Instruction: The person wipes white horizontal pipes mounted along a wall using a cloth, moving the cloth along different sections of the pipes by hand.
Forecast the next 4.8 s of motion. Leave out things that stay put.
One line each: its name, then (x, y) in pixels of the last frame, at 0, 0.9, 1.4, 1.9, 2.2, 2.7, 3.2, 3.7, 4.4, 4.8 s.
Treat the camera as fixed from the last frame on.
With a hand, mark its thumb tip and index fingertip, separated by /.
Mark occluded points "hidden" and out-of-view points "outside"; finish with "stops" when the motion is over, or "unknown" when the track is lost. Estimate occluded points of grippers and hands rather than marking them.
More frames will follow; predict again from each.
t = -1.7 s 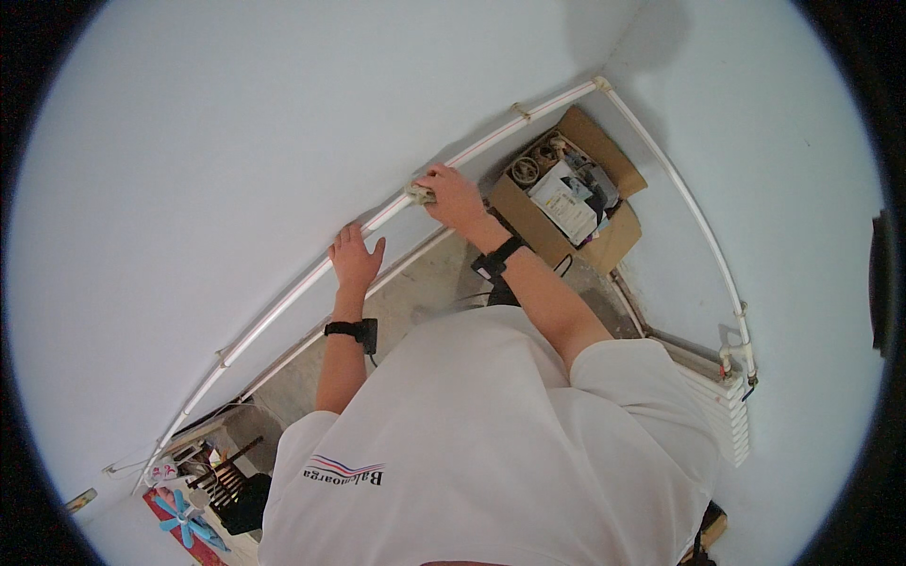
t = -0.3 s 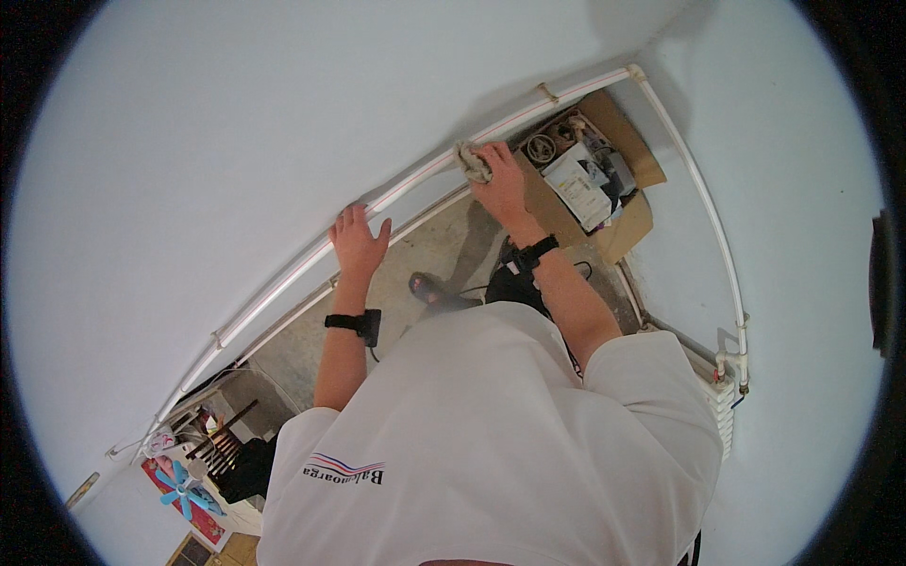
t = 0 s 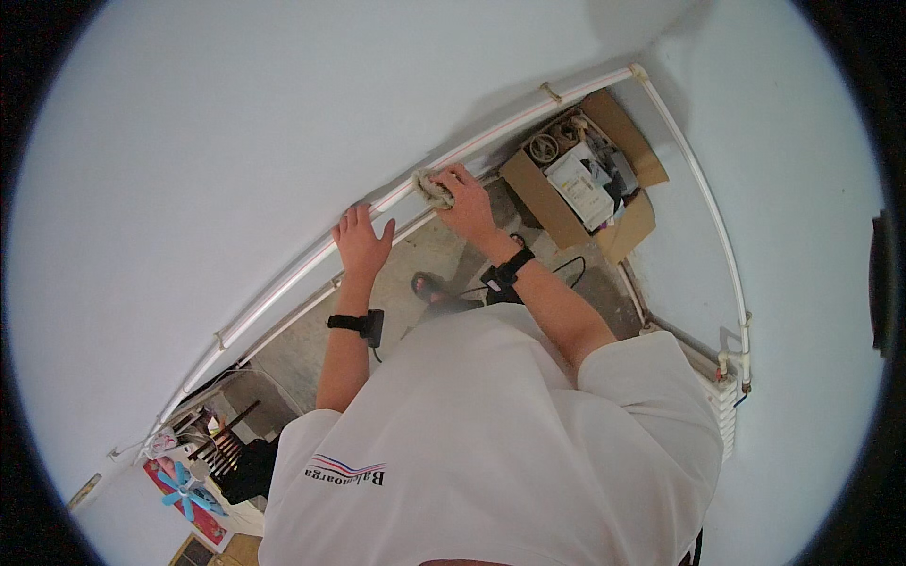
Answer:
crumpled beige cloth: (433, 190) (543, 129) (546, 126) (485, 165) (451, 187) (547, 129) (558, 129) (558, 100) (535, 96) (494, 125)
right hand: (440, 205)/(436, 181) (536, 137)/(553, 122) (541, 131)/(559, 122) (481, 170)/(495, 154) (451, 194)/(463, 175) (540, 134)/(554, 124) (550, 129)/(566, 125) (564, 103)/(564, 81) (541, 107)/(539, 92) (508, 134)/(501, 113)

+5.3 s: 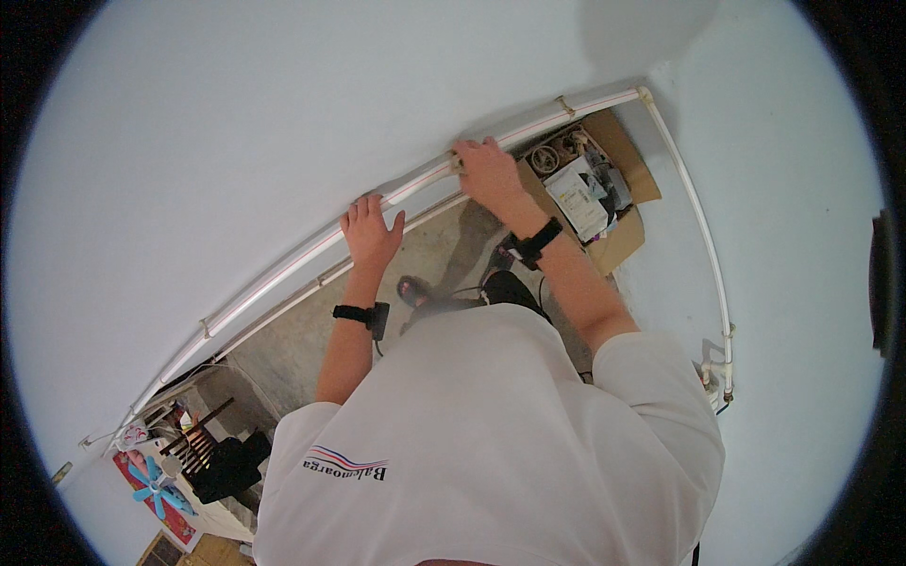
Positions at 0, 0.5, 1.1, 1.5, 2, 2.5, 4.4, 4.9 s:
crumpled beige cloth: (456, 161) (558, 116) (550, 153) (542, 149) (540, 145) (520, 163) (569, 132) (497, 154)
right hand: (468, 169)/(461, 153) (557, 132)/(561, 108) (564, 150)/(569, 148) (556, 133)/(546, 131) (556, 135)/(547, 129) (536, 145)/(524, 139) (568, 140)/(585, 122) (497, 165)/(501, 136)

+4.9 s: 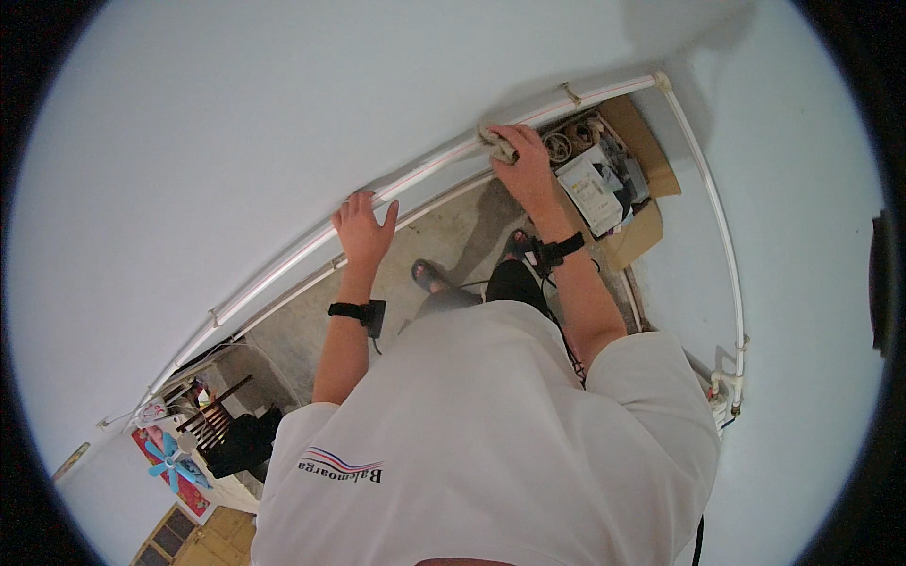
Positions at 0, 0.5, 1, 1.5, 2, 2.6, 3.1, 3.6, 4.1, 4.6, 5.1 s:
crumpled beige cloth: (497, 144) (410, 198) (368, 213) (325, 240) (413, 187) (515, 134) (487, 151) (391, 201) (375, 209) (454, 162) (511, 147)
left hand: (392, 203)/(369, 194) (359, 231)/(340, 215) (341, 245)/(323, 233) (337, 245)/(320, 232) (327, 247)/(304, 237) (320, 249)/(297, 241) (328, 246)/(306, 235) (346, 249)/(321, 229) (342, 247)/(317, 228) (331, 247)/(307, 231) (329, 247)/(305, 235)
right hand: (497, 156)/(500, 125) (419, 207)/(412, 179) (369, 226)/(362, 209) (334, 252)/(322, 235) (408, 206)/(412, 180) (511, 149)/(521, 122) (482, 155)/(499, 132) (392, 211)/(401, 186) (373, 227)/(383, 199) (446, 177)/(468, 153) (504, 148)/(530, 138)

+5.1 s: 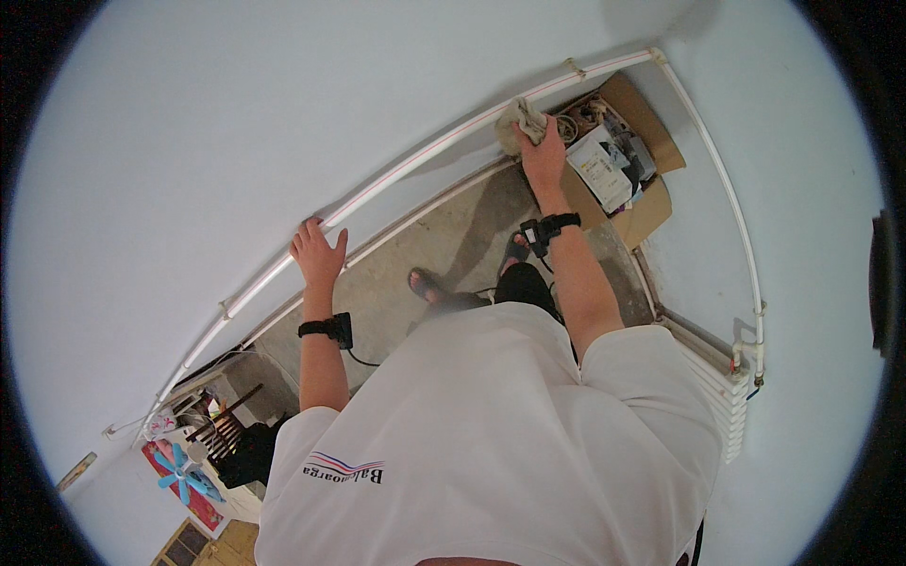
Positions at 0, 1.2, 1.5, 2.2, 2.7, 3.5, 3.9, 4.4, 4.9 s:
crumpled beige cloth: (521, 126) (422, 186) (394, 203) (506, 131) (519, 102) (437, 138) (382, 175) (383, 182) (500, 120)
right hand: (515, 127)/(538, 118) (419, 193)/(434, 173) (397, 218)/(401, 191) (497, 139)/(520, 121) (525, 109)/(523, 86) (451, 143)/(438, 128) (398, 179)/(388, 167) (402, 183)/(383, 172) (511, 132)/(500, 104)

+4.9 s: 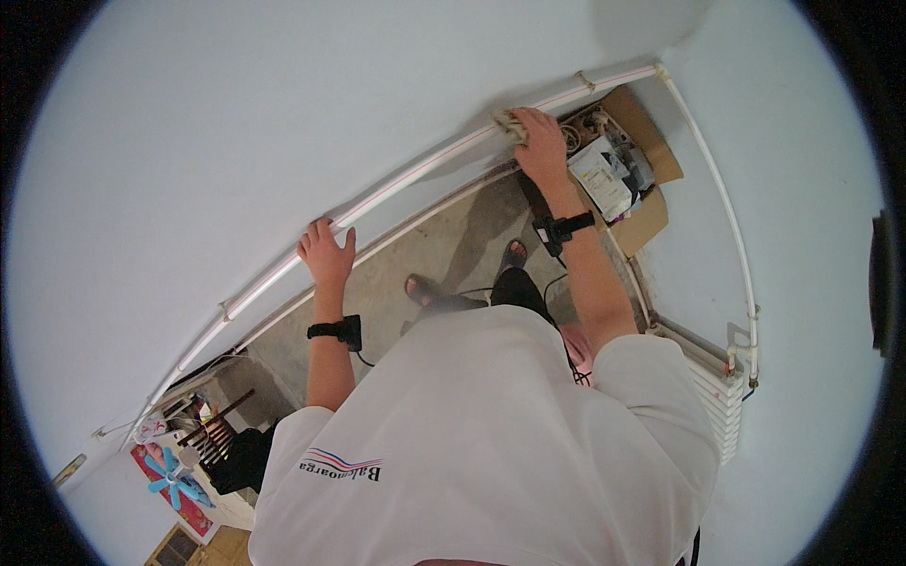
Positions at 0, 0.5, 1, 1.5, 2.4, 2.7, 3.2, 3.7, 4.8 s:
crumpled beige cloth: (511, 127) (520, 150) (495, 153) (448, 178) (490, 169) (544, 150) (499, 139) (427, 179) (301, 259)
left hand: (351, 232)/(329, 222) (349, 234)/(327, 225) (351, 233)/(329, 223) (354, 233)/(332, 223) (354, 232)/(332, 220) (353, 231)/(331, 222) (355, 233)/(334, 222) (319, 264)/(297, 249) (302, 276)/(279, 264)
right hand: (521, 140)/(512, 112) (525, 144)/(525, 134) (498, 141)/(490, 134) (448, 167)/(440, 159) (495, 158)/(487, 153) (547, 145)/(547, 136) (498, 149)/(506, 126) (427, 195)/(429, 168) (307, 274)/(303, 249)

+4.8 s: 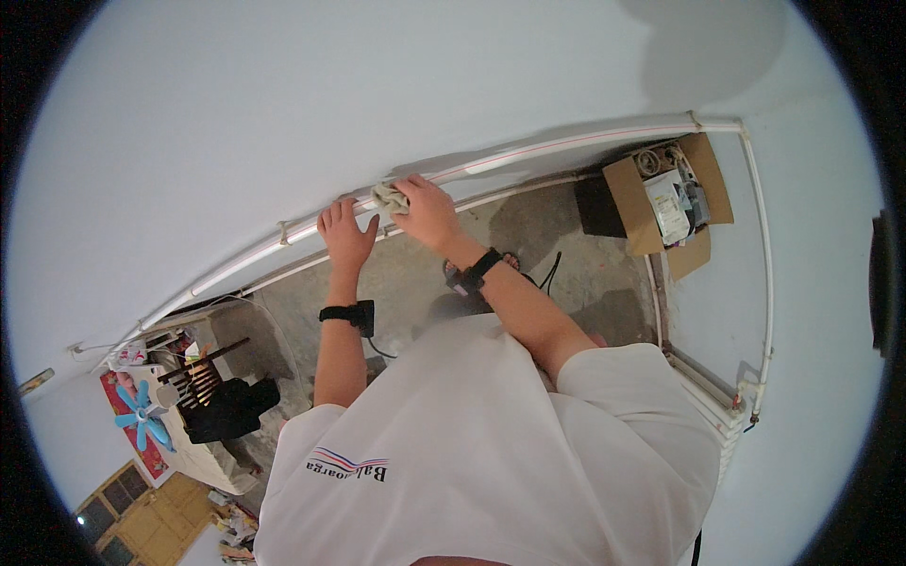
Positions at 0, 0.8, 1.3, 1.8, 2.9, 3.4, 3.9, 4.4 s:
crumpled beige cloth: (391, 198) (562, 148) (551, 162) (450, 190) (546, 162) (562, 164) (493, 183) (426, 204)
left hand: (375, 219)/(354, 199) (360, 224)/(335, 206) (371, 223)/(346, 202) (382, 224)/(361, 194) (366, 228)/(352, 198) stops
right hand: (394, 216)/(396, 189) (558, 159)/(571, 143) (544, 176)/(561, 157) (448, 204)/(458, 184) (539, 171)/(560, 155) (551, 170)/(573, 164) (478, 184)/(496, 179) (410, 210)/(427, 196)

